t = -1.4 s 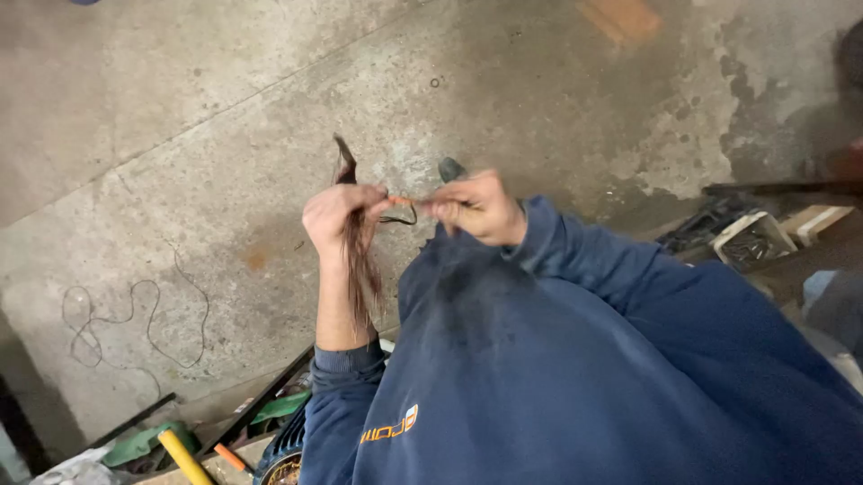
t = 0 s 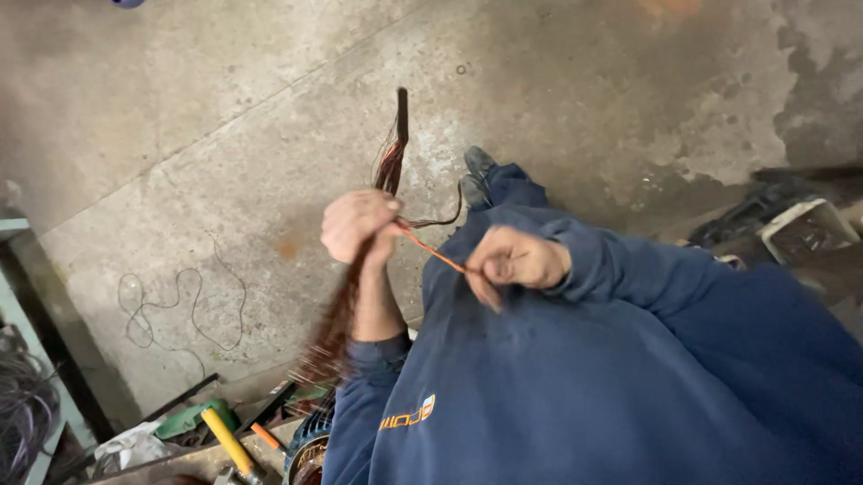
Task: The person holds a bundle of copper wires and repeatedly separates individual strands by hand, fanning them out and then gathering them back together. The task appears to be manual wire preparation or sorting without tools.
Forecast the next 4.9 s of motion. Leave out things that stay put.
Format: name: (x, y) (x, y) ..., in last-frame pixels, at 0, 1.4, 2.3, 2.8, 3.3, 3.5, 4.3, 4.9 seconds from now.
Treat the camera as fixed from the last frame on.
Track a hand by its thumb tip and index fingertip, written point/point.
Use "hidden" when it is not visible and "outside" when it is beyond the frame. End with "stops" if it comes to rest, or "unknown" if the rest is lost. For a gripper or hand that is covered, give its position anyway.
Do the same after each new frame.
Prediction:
bundle of copper wires: (374, 222) (365, 217) (433, 191) (433, 191) (428, 190) stops
left hand: (407, 228)/(392, 210) (367, 208)/(392, 215) (453, 184)/(464, 186) (453, 187)/(461, 187) (446, 183)/(457, 183) (441, 180)/(455, 181) (434, 180)/(436, 173) (444, 186)/(453, 180)
right hand: (493, 271)/(487, 276) (499, 222)/(493, 217) (434, 177)/(439, 160) (434, 166)/(427, 145) (430, 160)/(433, 157) (437, 158)/(442, 157) (462, 155)/(439, 137) (427, 176)/(419, 168)

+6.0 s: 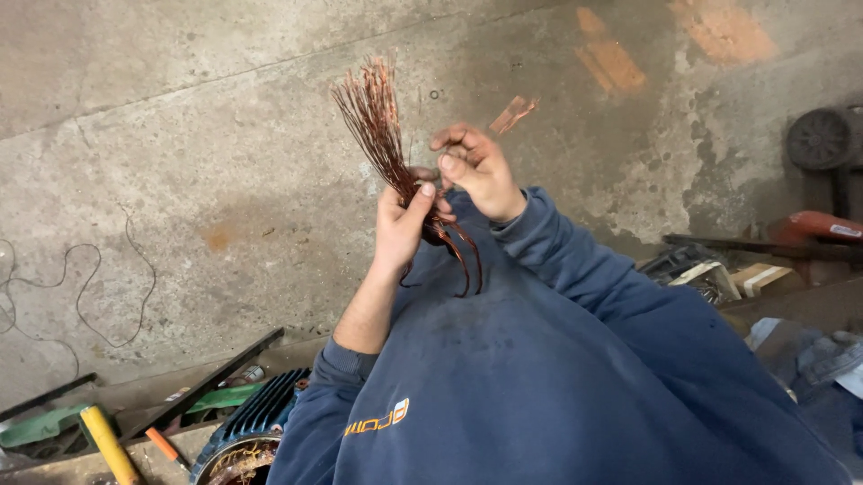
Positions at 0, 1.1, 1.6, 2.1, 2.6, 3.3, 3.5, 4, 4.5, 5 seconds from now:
bundle of copper wires: (407, 190) (411, 196) (407, 188) (410, 191) (408, 186) (410, 189) (408, 193) (406, 191) (402, 187) (382, 187)
left hand: (426, 185)/(431, 174) (432, 194)/(435, 198) (421, 183)/(418, 178) (423, 184)/(422, 179) (423, 184)/(417, 176) (425, 188)/(422, 183) (421, 190)/(421, 182) (419, 187)/(419, 183) (419, 184)/(412, 177) (399, 176)/(411, 169)
right hand: (445, 158)/(437, 146) (425, 183)/(418, 175) (432, 164)/(436, 169) (428, 165)/(428, 165) (428, 163)/(424, 155) (436, 158)/(428, 145) (422, 177)/(412, 168) (425, 176)/(425, 179) (441, 162)/(433, 167) (538, 100)/(499, 146)

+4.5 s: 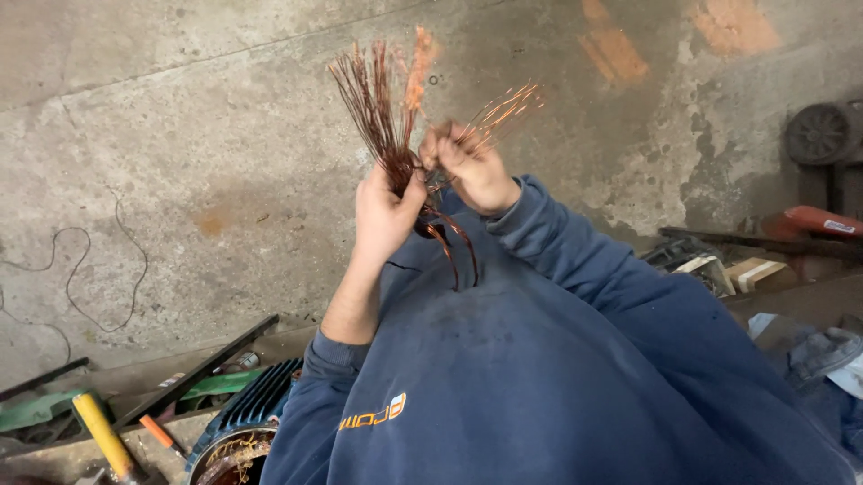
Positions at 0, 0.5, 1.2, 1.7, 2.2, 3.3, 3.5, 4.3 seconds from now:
bundle of copper wires: (402, 176) (382, 176) (396, 170) (418, 211) (373, 207) (335, 211) (335, 210) (328, 202)
left hand: (419, 173)/(412, 166) (399, 165)/(411, 158) (419, 168)/(421, 178) (443, 212)/(433, 204) (415, 200)/(403, 189) (391, 201)/(365, 193) (394, 208)/(365, 200) (358, 189)/(353, 190)
right hand: (443, 151)/(434, 156) (545, 89)/(503, 136) (430, 154)/(401, 160) (460, 206)/(452, 199) (447, 211)/(444, 209) (461, 223)/(471, 209) (464, 231)/(463, 223) (459, 205)/(478, 188)

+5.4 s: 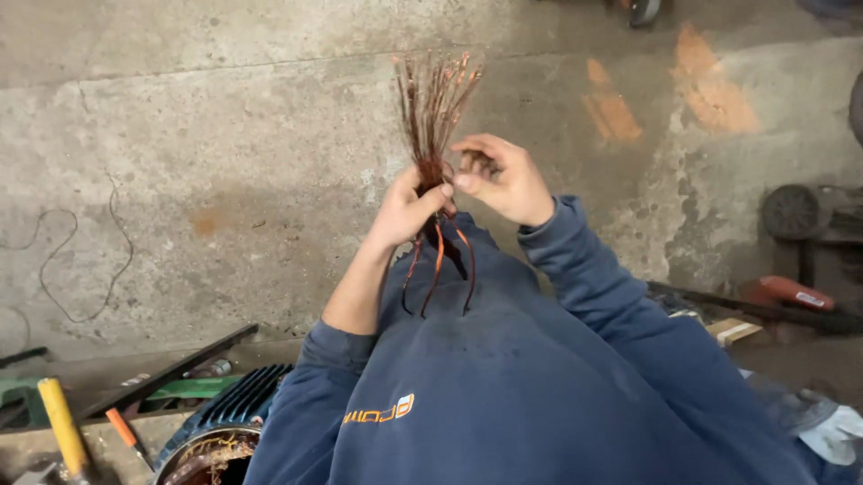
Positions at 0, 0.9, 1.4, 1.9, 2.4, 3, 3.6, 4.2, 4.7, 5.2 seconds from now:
bundle of copper wires: (431, 182) (442, 193) (434, 185) (431, 184) (439, 188) (436, 193) (408, 185) (418, 183) stops
left hand: (449, 187)/(450, 174) (458, 196)/(460, 200) (451, 186)/(452, 180) (448, 181)/(450, 185) (457, 187)/(454, 193) (457, 193)/(455, 198) (429, 183)/(433, 191) stops
right hand: (459, 179)/(455, 152) (462, 166)/(462, 162) (469, 162)/(469, 162) (469, 160)/(468, 159) (617, 119)/(556, 155) (468, 173)/(471, 172) (716, 87)/(709, 31) (464, 157)/(464, 154) (468, 157)/(462, 145) (484, 166)/(479, 164)

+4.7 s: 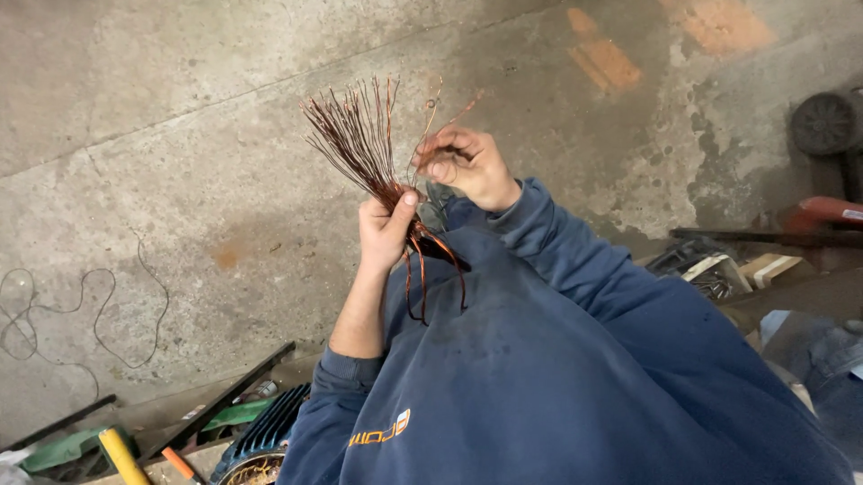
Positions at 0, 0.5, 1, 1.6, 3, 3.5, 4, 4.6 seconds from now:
left hand: (412, 195)/(419, 198) (410, 195)/(418, 199) (421, 198)/(427, 201) (417, 196)/(424, 200) (420, 191)/(424, 190) (409, 179)/(413, 180) stops
right hand: (435, 164)/(428, 152) (446, 174)/(444, 172) (413, 168)/(404, 159) (427, 151)/(420, 154) (417, 172)/(410, 165) (425, 172)/(420, 169) (424, 163)/(416, 168) (420, 167)/(420, 168)

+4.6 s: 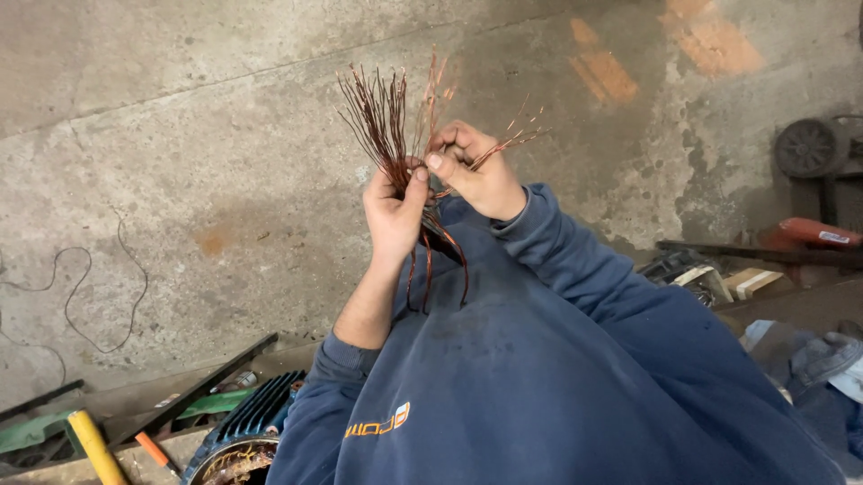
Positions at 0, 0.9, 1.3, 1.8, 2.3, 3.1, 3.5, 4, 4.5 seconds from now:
left hand: (422, 171)/(419, 166) (413, 168)/(416, 171) (415, 170)/(418, 170) (416, 171)/(418, 167) (415, 172)/(418, 169) (419, 175)/(422, 173) (424, 173)/(428, 172) (420, 173)/(428, 178) (437, 182)/(442, 182)
right hand: (433, 157)/(432, 158) (434, 157)/(425, 149) (433, 159)/(428, 155) (437, 157)/(440, 159) (436, 158)/(430, 157) (443, 152)/(439, 156) (456, 144)/(445, 141) (455, 145)/(454, 161) (605, 72)/(583, 75)

